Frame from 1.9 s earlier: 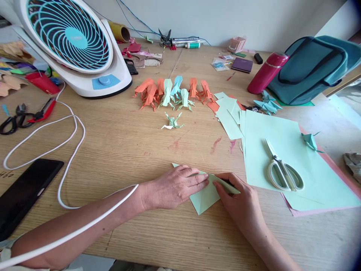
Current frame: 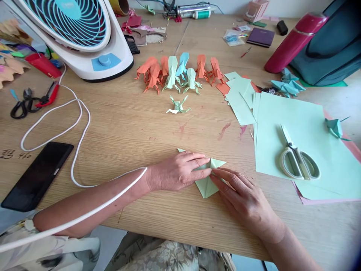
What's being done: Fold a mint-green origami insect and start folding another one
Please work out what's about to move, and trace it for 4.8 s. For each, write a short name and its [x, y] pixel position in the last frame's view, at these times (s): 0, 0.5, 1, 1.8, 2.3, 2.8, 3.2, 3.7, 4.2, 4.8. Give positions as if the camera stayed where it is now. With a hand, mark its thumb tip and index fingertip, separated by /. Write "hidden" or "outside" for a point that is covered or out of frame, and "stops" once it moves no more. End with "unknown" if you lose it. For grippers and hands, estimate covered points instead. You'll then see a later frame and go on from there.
left hand: [199, 177]/[210, 172] [197, 178]/[206, 178] [198, 187]/[209, 190] [198, 189]/[209, 193] [195, 189]/[209, 191] [195, 190]/[210, 191] [194, 189]/[210, 190] [195, 189]/[209, 191] [194, 187]/[210, 191] [199, 182]/[210, 182]
right hand: [223, 188]/[209, 179] [218, 194]/[209, 178] [218, 192]/[208, 180] [218, 192]/[211, 179] [219, 190]/[211, 178] [218, 184]/[211, 171] [215, 180]/[211, 164] [217, 178]/[210, 164] stops

